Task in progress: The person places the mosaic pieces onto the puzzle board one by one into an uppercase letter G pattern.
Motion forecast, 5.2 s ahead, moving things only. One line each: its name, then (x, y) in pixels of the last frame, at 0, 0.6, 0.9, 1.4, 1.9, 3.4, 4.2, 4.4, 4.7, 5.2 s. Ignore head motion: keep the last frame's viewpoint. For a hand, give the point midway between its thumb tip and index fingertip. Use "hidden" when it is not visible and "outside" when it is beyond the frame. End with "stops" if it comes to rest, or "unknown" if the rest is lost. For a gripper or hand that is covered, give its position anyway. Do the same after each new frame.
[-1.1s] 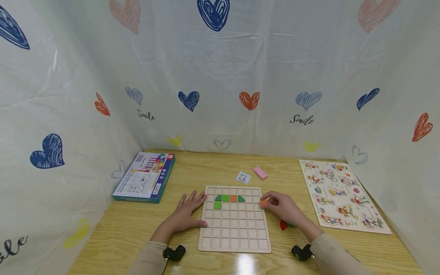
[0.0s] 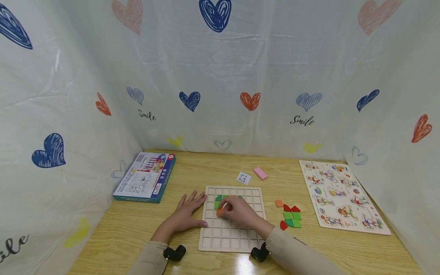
light green square tile: (296, 216) (296, 216) (296, 216) (296, 216) (296, 216) (297, 215) (286, 210) (276, 211) (260, 212) (232, 219)
right hand: (217, 214) (215, 216) (215, 217) (224, 216) (250, 214) (296, 217) (286, 210) (276, 211) (259, 212) (231, 219)

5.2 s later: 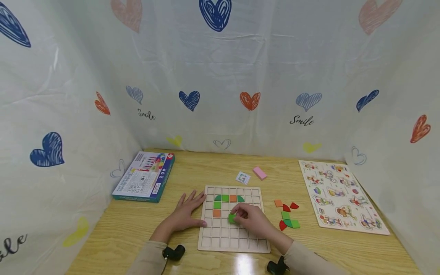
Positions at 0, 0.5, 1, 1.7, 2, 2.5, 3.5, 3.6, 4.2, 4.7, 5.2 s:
light green square tile: (232, 218) (217, 221) stops
red quarter-circle tile: (286, 208) (286, 208) (286, 208) (286, 208) (286, 208) (286, 207) (286, 207) (286, 207) (280, 203) (266, 205) (246, 211)
right hand: (230, 219) (215, 222) (214, 224) (221, 222) (239, 216) (270, 210) (285, 210) (285, 210) (279, 205) (264, 208) (244, 213)

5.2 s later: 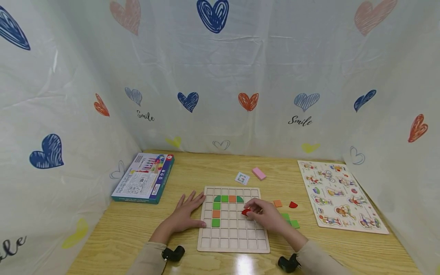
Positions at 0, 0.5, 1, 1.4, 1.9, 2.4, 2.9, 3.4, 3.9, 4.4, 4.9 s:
red quarter-circle tile: (245, 212) (230, 217) (220, 223) (216, 231) stops
right hand: (244, 213) (229, 219) (217, 224) (213, 232) (212, 235) (213, 236) unknown

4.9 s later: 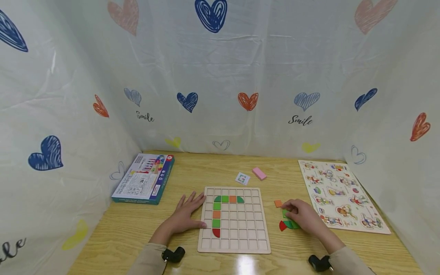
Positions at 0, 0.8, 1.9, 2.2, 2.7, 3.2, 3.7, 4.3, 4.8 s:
light green square tile: (285, 215) (286, 213) (250, 220) (241, 224) (225, 233) stops
right hand: (283, 214) (286, 216) (249, 220) (239, 225) (223, 234) (222, 236) (222, 237) (224, 236) (246, 222)

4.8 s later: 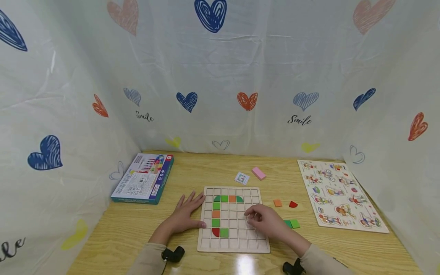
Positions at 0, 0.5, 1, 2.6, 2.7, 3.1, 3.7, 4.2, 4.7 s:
orange square tile: (278, 203) (278, 203) (278, 204) (252, 221) (249, 224) (236, 231) (233, 232) stops
right hand: (245, 221) (273, 207) (276, 207) (251, 221) (247, 223) (234, 231) (231, 237) (232, 236) (237, 231)

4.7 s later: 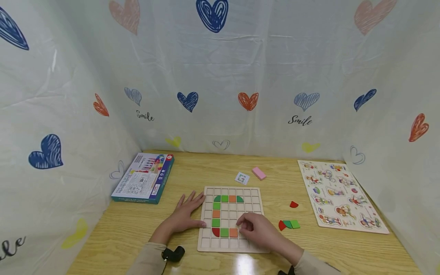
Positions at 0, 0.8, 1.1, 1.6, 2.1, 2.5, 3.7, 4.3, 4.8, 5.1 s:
dark green quarter-circle tile: (288, 223) hidden hidden (288, 222) (286, 218) (284, 212) (254, 224) (242, 233) stops
right hand: (237, 231) (275, 219) (282, 222) (285, 226) (285, 222) (282, 215) (252, 225) (239, 234) stops

